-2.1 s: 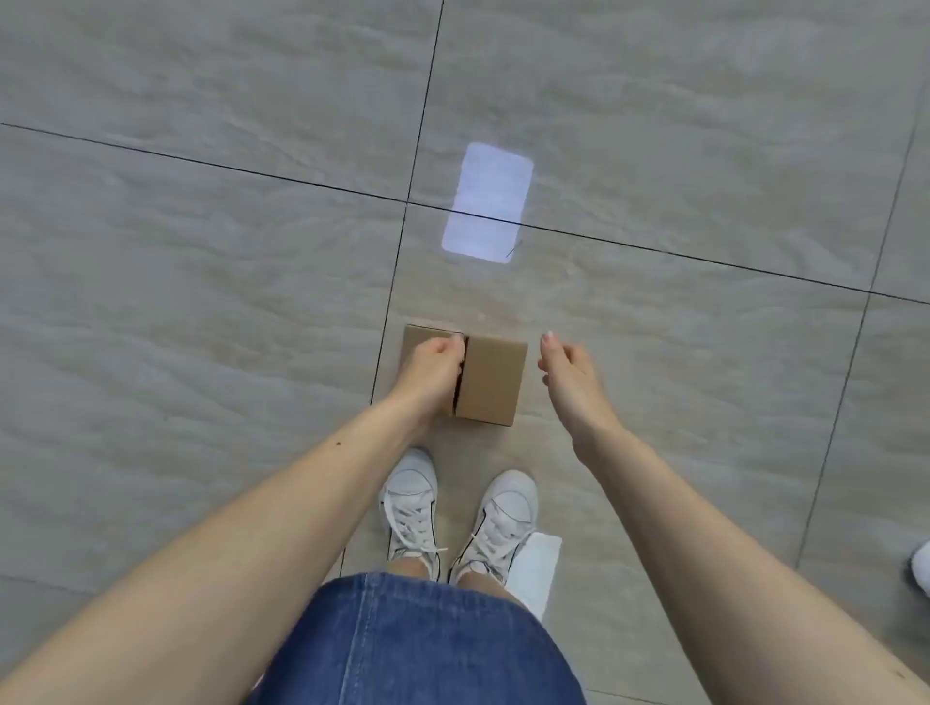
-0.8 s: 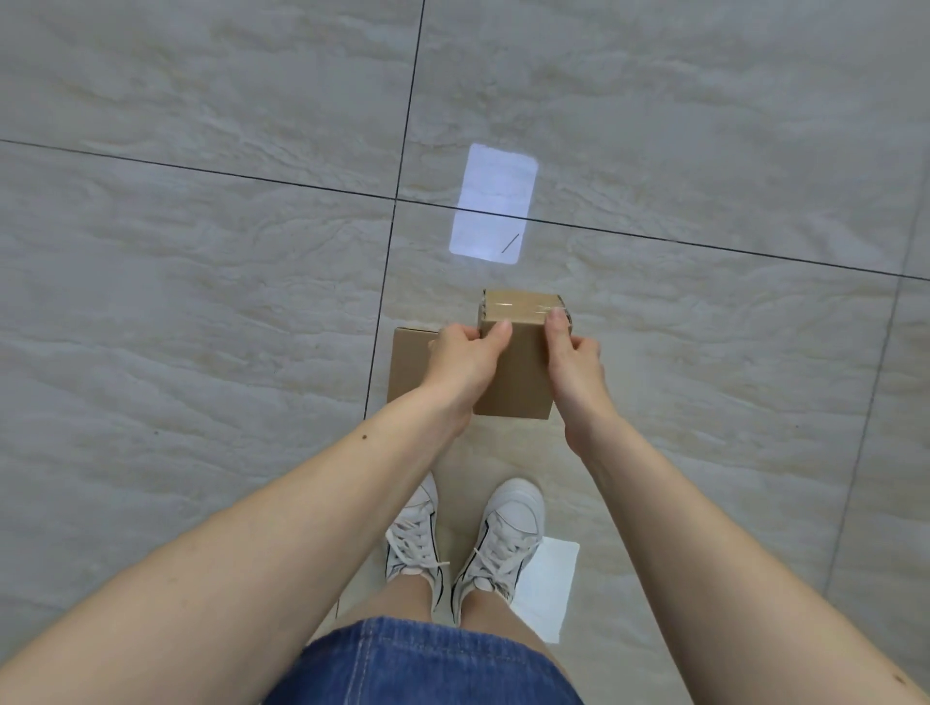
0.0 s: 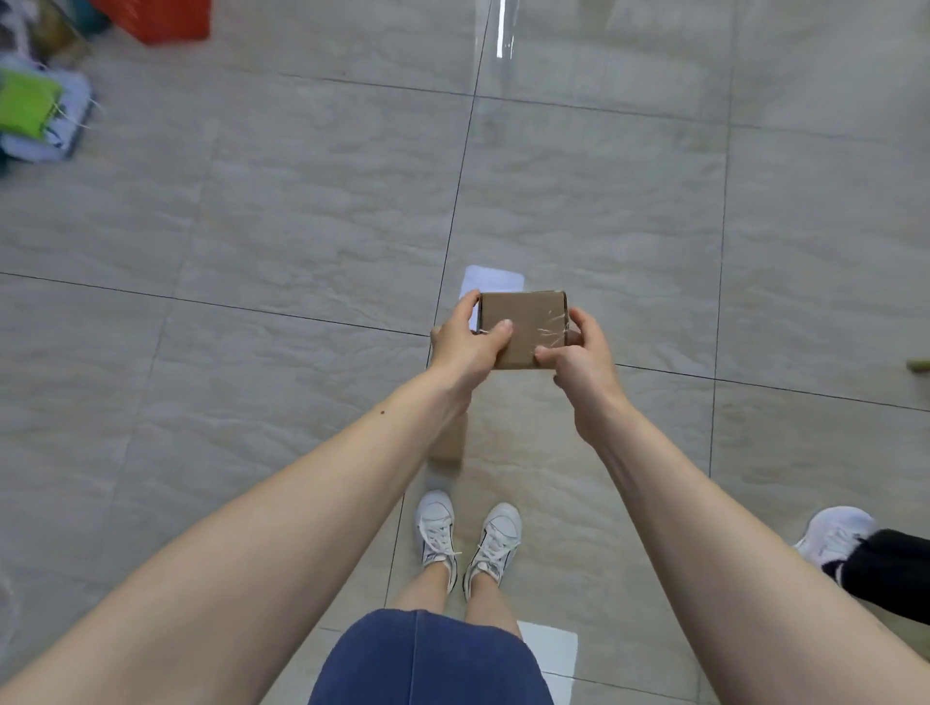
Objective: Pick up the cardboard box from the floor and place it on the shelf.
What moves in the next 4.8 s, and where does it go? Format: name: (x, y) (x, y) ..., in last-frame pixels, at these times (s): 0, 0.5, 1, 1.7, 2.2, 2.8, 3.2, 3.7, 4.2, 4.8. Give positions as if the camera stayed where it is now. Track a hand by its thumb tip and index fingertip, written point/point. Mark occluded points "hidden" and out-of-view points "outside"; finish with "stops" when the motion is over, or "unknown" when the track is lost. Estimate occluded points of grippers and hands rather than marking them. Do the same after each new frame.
small cardboard box with white label: (523, 329) (545, 273) (569, 134) outside outside outside outside outside outside outside
left hand: (519, 322)/(489, 293) (559, 266)/(500, 230) outside/(422, 16) outside outside outside outside outside outside outside
right hand: (538, 354)/(559, 313) (579, 242)/(590, 262) (698, 117)/(672, 82) outside outside outside outside outside outside outside

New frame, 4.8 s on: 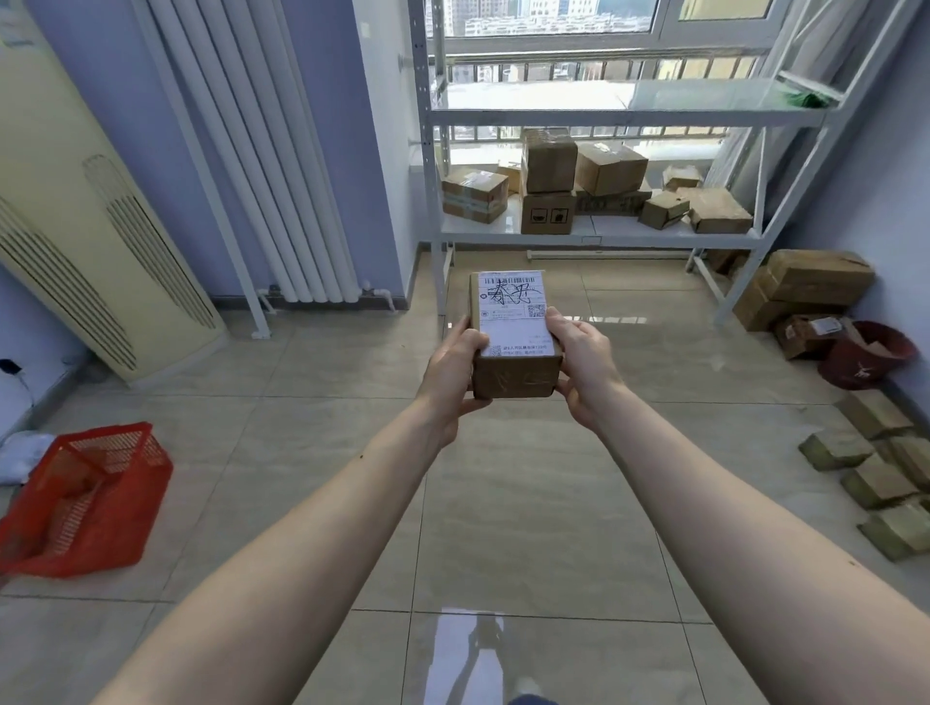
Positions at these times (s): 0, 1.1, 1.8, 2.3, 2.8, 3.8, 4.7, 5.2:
small cardboard box with white label: (516, 333) (485, 179) (497, 132) (494, 115) stops
left hand: (486, 339)/(497, 317) (460, 142)/(466, 135) (480, 91)/(482, 91) (479, 80)/(482, 83) (478, 75)/(482, 76) (482, 80)/(483, 86) (484, 98)/(480, 91) (483, 96)/(480, 91)
right hand: (544, 312)/(539, 326) (493, 141)/(492, 151) (506, 93)/(507, 105) (499, 78)/(501, 86) (495, 74)/(497, 84) (495, 77)/(497, 93) (490, 94)/(499, 86) (490, 92)/(499, 84)

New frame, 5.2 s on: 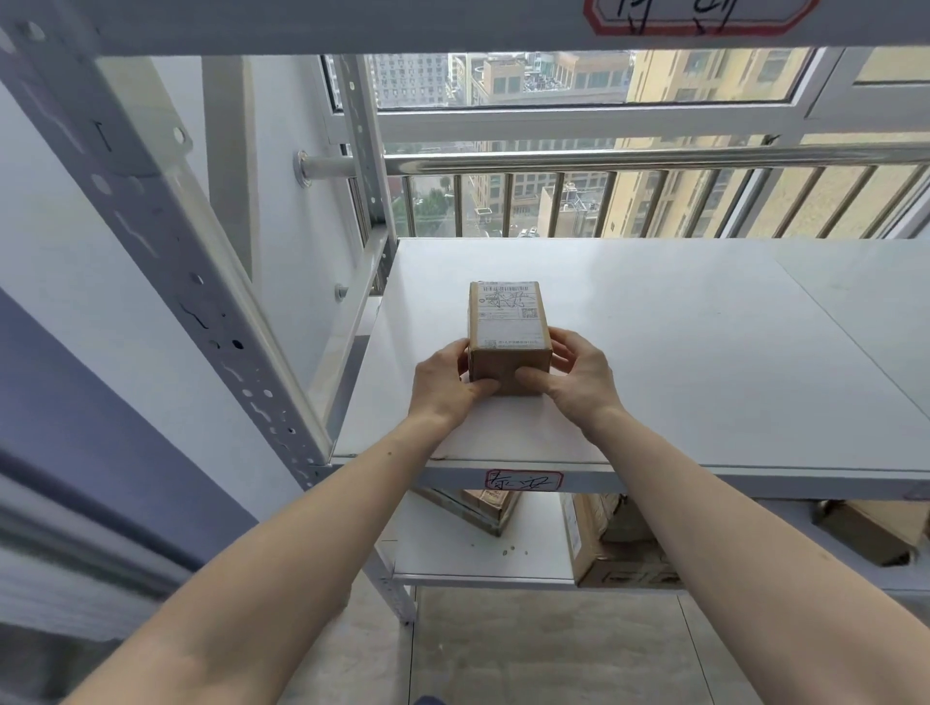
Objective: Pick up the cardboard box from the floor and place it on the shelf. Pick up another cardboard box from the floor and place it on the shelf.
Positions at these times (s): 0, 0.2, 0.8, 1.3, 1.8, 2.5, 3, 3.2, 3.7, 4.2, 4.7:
left hand: (497, 384)/(484, 351) (498, 376)/(484, 344) (489, 369)/(450, 331) (386, 392)/(367, 378) (216, 637)/(203, 625) outside unknown
right hand: (517, 376)/(540, 330) (517, 369)/(541, 324) (534, 344)/(561, 318) (447, 380)/(453, 354) (274, 590)/(267, 559) outside unknown

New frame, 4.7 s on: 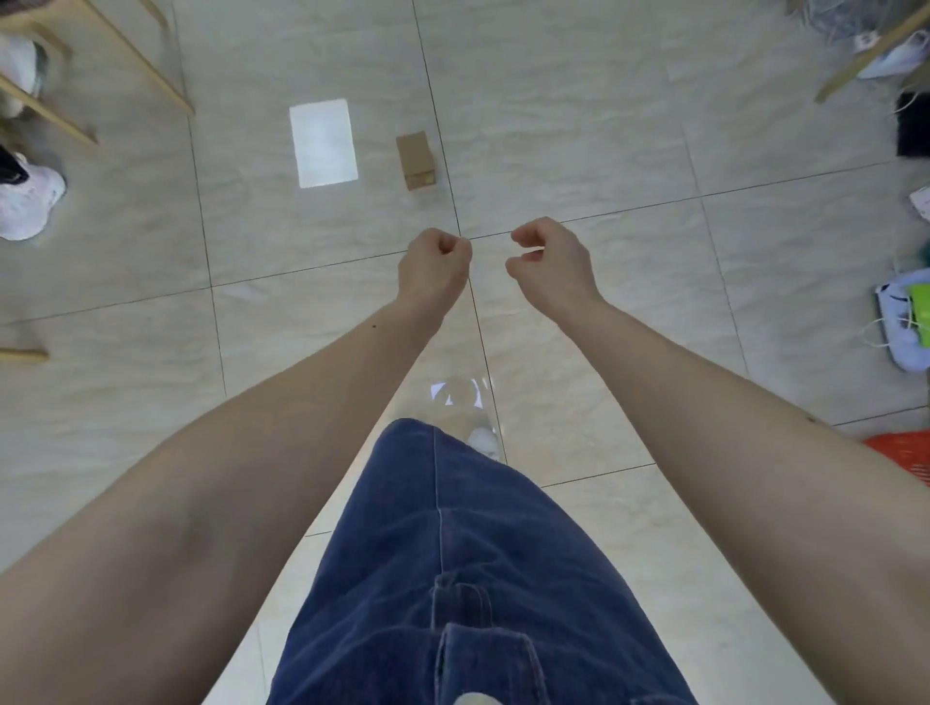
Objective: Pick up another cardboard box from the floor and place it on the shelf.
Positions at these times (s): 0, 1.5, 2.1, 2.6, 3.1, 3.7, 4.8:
taped cardboard box with white label: (416, 160) (416, 160) (416, 160) (416, 160) (416, 160) (422, 154) (399, 29)
left hand: (460, 245)/(463, 254) outside outside (430, 94)/(433, 97) (432, 147)/(437, 146) (441, 133)/(436, 140) outside/(406, 29)
right hand: (516, 261)/(512, 236) outside (444, 17)/(459, 30) (420, 116)/(427, 141) (422, 157)/(424, 184) (429, 148)/(438, 172) (407, 11)/(416, 75)

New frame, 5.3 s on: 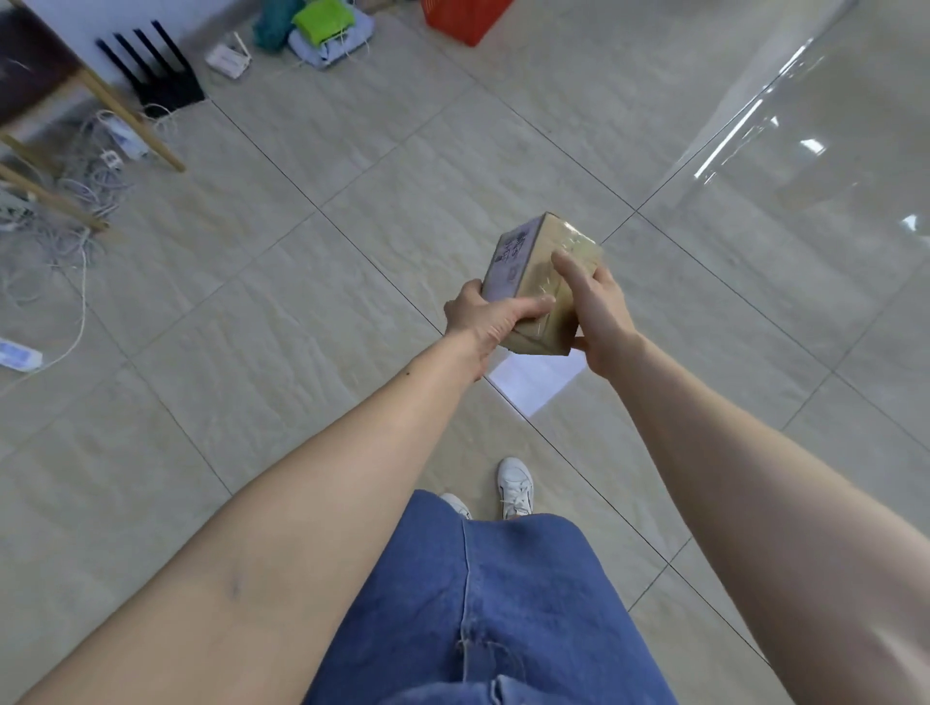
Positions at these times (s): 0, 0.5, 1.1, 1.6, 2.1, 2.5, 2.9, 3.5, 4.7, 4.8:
taped cardboard box with white label: (539, 283) (573, 302) (696, 216) (795, 81) outside outside outside outside outside outside
left hand: (562, 297)/(513, 294) (597, 289)/(533, 277) (676, 197)/(664, 204) (782, 56)/(763, 84) outside outside outside outside outside outside
right hand: (550, 255)/(558, 264) (585, 270)/(582, 285) (715, 191)/(711, 222) (833, 67)/(799, 108) outside outside outside outside outside outside

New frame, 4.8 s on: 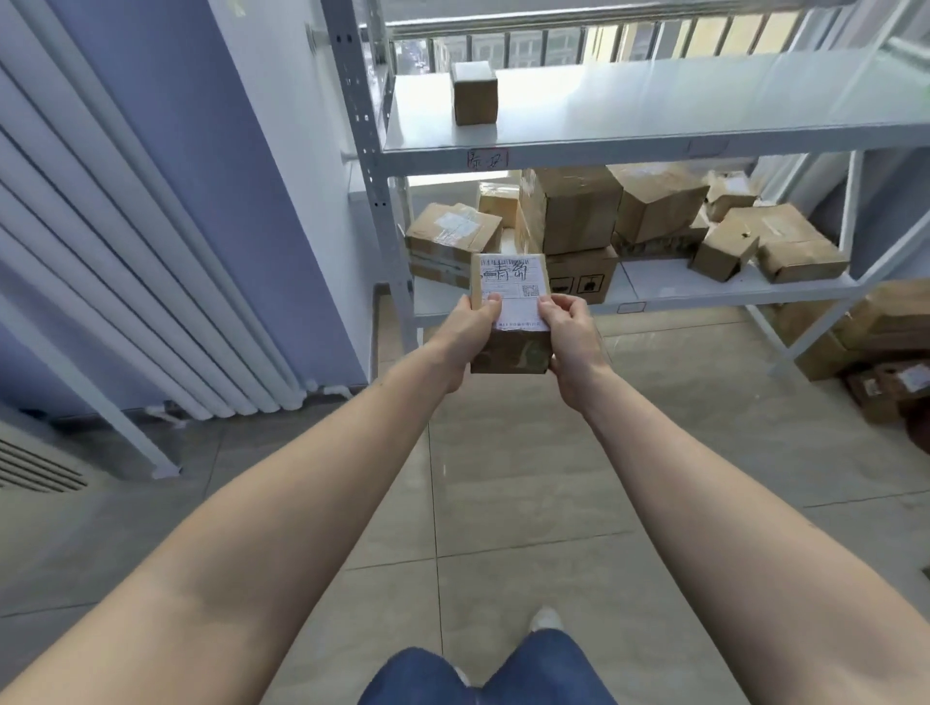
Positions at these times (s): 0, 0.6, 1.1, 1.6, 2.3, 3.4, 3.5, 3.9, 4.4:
taped cardboard box with white label: (510, 313) (507, 132) (490, 11) outside outside outside outside outside outside
left hand: (497, 295)/(496, 299) (495, 115)/(476, 132) outside/(472, 5) outside outside outside outside outside outside
right hand: (539, 297)/(539, 301) (530, 118)/(527, 119) outside outside outside outside outside outside outside

